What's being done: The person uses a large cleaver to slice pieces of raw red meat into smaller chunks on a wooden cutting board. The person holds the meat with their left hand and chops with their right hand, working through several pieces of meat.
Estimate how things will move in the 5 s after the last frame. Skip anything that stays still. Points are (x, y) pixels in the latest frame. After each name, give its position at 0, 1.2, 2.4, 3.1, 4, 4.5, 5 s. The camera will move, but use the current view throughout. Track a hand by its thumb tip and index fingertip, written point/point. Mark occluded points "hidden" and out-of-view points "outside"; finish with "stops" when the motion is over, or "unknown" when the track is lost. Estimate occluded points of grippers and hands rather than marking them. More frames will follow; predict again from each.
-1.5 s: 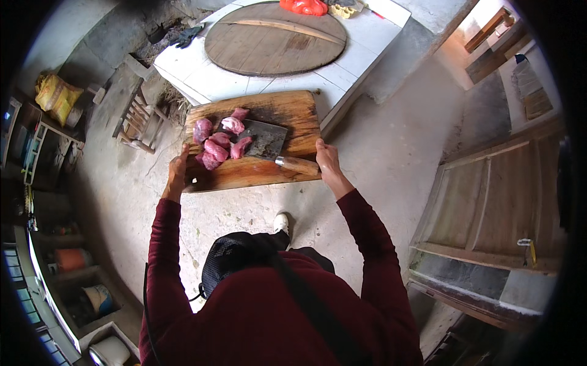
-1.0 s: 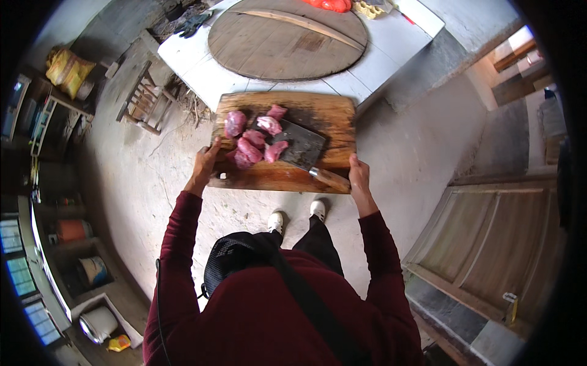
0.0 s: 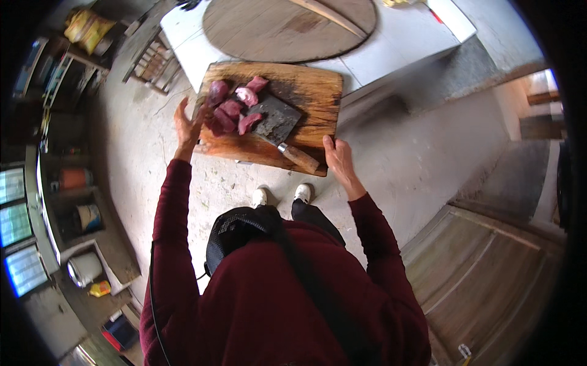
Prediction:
cleaver with wooden handle: (277, 123) (310, 129) (303, 70) (399, 64) (377, 78) (420, 67) (388, 61)
raw meat chunk with white fat: (247, 96) (247, 96) (246, 104) (254, 113) stops
left hand: (204, 108)/(187, 99) (261, 109)/(264, 93) (256, 103)/(255, 98) (246, 130)/(238, 118) (247, 98)/(238, 89) (250, 95)/(245, 86) (248, 90)/(244, 78)
right hand: (325, 137)/(331, 148) (345, 159)/(347, 148) (339, 90)/(349, 96) (412, 80)/(415, 92) (401, 91)/(408, 101) (436, 95)/(445, 74) (414, 92)/(418, 66)

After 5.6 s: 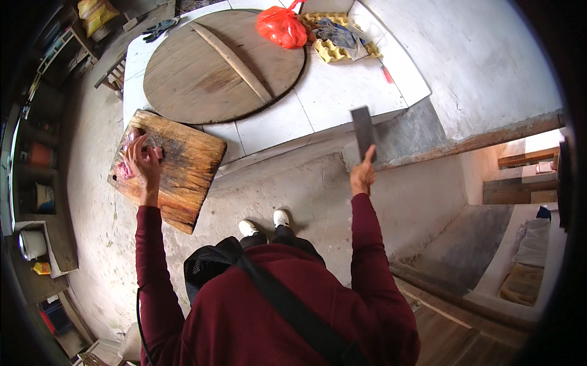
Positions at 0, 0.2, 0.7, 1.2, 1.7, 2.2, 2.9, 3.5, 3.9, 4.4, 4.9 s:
cleaver with wooden handle: (364, 134) (315, 125) (332, 129) (193, 132) (167, 150) (161, 151) (172, 160) (162, 162) (162, 182) (148, 193) (177, 169)
raw meat chunk with white fat: (148, 168) (148, 168) (148, 168) (152, 169) (167, 174) (160, 170) (160, 168) (161, 167) (164, 183) stops
left hand: (149, 147)/(146, 137) (154, 143)/(151, 131) (136, 168)/(131, 160) (157, 168)/(155, 166) (177, 178)/(169, 171) (174, 172)/(167, 169) (174, 172)/(169, 167) (174, 171)/(168, 166) (177, 189)/(169, 178) stops
right hand: (361, 167)/(376, 146) (325, 158)/(332, 134) (336, 163)/(347, 138) (221, 152)/(236, 157) (195, 147)/(204, 144) (187, 141)/(189, 137) (203, 138)/(203, 139) (190, 142)/(189, 142) (187, 162)/(190, 156) (175, 166)/(174, 165) (201, 152)/(203, 146)

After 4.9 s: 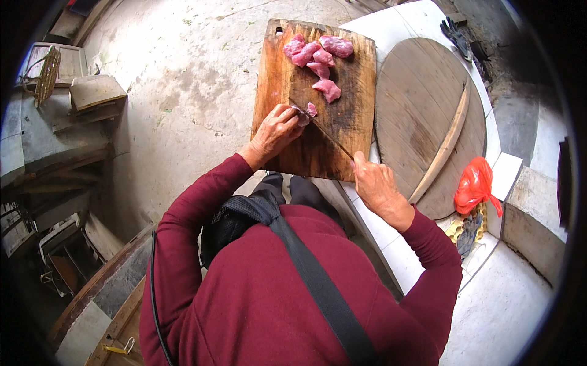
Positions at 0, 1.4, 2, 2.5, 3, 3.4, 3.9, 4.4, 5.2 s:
cleaver with wooden handle: (324, 131) (321, 114) (280, 99) (286, 106) (322, 106) (282, 103) (319, 123) (304, 112) (311, 120)
raw meat chunk with white fat: (301, 114) (290, 109) (291, 110) (291, 107) (289, 108) (289, 110) (289, 110) (291, 110) (292, 113)
left hand: (300, 127)/(306, 119) (292, 117)/(294, 109) (288, 122)/(292, 112) (290, 120)/(291, 113) (289, 119)/(292, 111) (289, 120)/(291, 113) (287, 119)/(290, 112) (293, 117)/(296, 111) (292, 118)/(293, 113)
right hand: (352, 162)/(359, 163) (350, 150)/(359, 151) (324, 131)/(326, 127) (327, 141)/(330, 138) (347, 144)/(356, 146) (325, 144)/(328, 139) (353, 151)/(357, 151) (335, 148)/(342, 146) (346, 154)/(354, 156)

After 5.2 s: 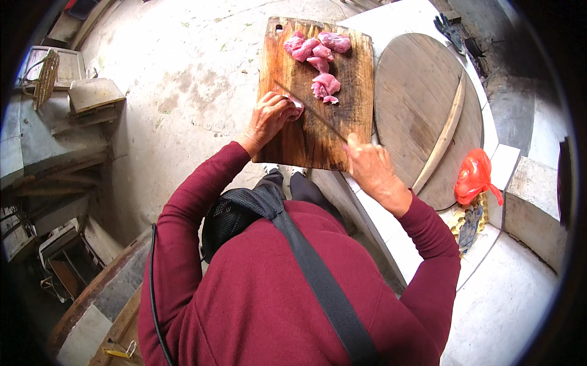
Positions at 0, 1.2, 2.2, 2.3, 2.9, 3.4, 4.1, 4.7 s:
cleaver with wooden handle: (313, 113) (315, 119) (310, 97) (314, 102) (275, 90) (313, 116) (314, 116) (304, 105)
right hand: (348, 145)/(356, 147) (352, 153)/(354, 151) (341, 130)/(348, 131) (347, 140)/(352, 138) (319, 123)/(318, 113) (345, 146)/(353, 147) (352, 152)/(353, 142) (334, 136)/(342, 135)

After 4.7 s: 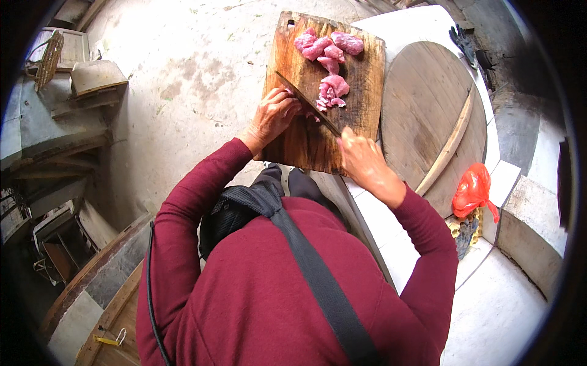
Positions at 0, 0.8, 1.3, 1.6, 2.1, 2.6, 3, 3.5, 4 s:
cleaver with wooden handle: (310, 105) (306, 90) (297, 95) (279, 84) (315, 115) (277, 78) (317, 112) (276, 72) (332, 103)
raw meat chunk with white fat: (297, 102) (300, 103) (295, 103) (294, 101) (292, 101) (291, 100) (295, 99) (287, 92) (294, 98)
left hand: (296, 107)/(298, 103) (295, 107)/(297, 103) (294, 106)/(295, 102) (292, 106)/(295, 101) (289, 106)/(292, 102) (287, 109)/(294, 105) (288, 107)/(293, 104) stops
right hand: (338, 140)/(346, 139) (340, 125)/(344, 126) (333, 137)/(334, 126) (318, 123)/(318, 106) (345, 148)/(353, 149) (314, 116)/(317, 111) (346, 147)/(355, 151) (312, 110)/(314, 104) (353, 142)/(362, 145)

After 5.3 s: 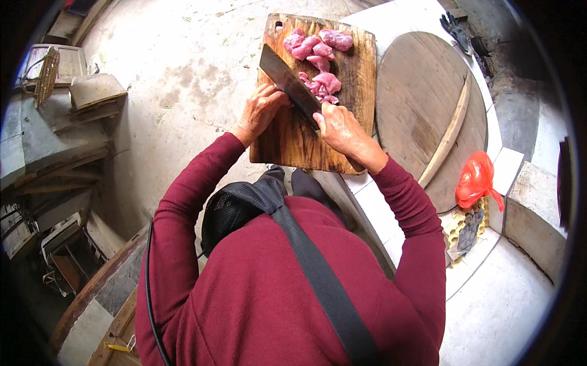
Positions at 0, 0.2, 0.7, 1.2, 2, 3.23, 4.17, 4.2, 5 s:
cleaver with wooden handle: (292, 87) (330, 84) (371, 89) (311, 116) (311, 103) (317, 107) (320, 112) (317, 116) (310, 112)
small pink raw meat chunk: (328, 82) (329, 84) (332, 89) (261, 68) (293, 94) (289, 94) (288, 95) (289, 95) (285, 99)
left hand: (282, 102)/(287, 98) (297, 95)/(310, 85) (333, 92)/(331, 83) (263, 60)/(264, 55) (295, 100)/(300, 95) (292, 101)/(295, 95) stops
right hand: (319, 115)/(328, 117) (351, 122)/(359, 127) (383, 130)/(387, 138) (342, 140)/(351, 143) (338, 139)/(344, 137) (343, 143)/(350, 142) (349, 149)/(357, 153) (347, 150)/(355, 154) (336, 147)/(344, 149)

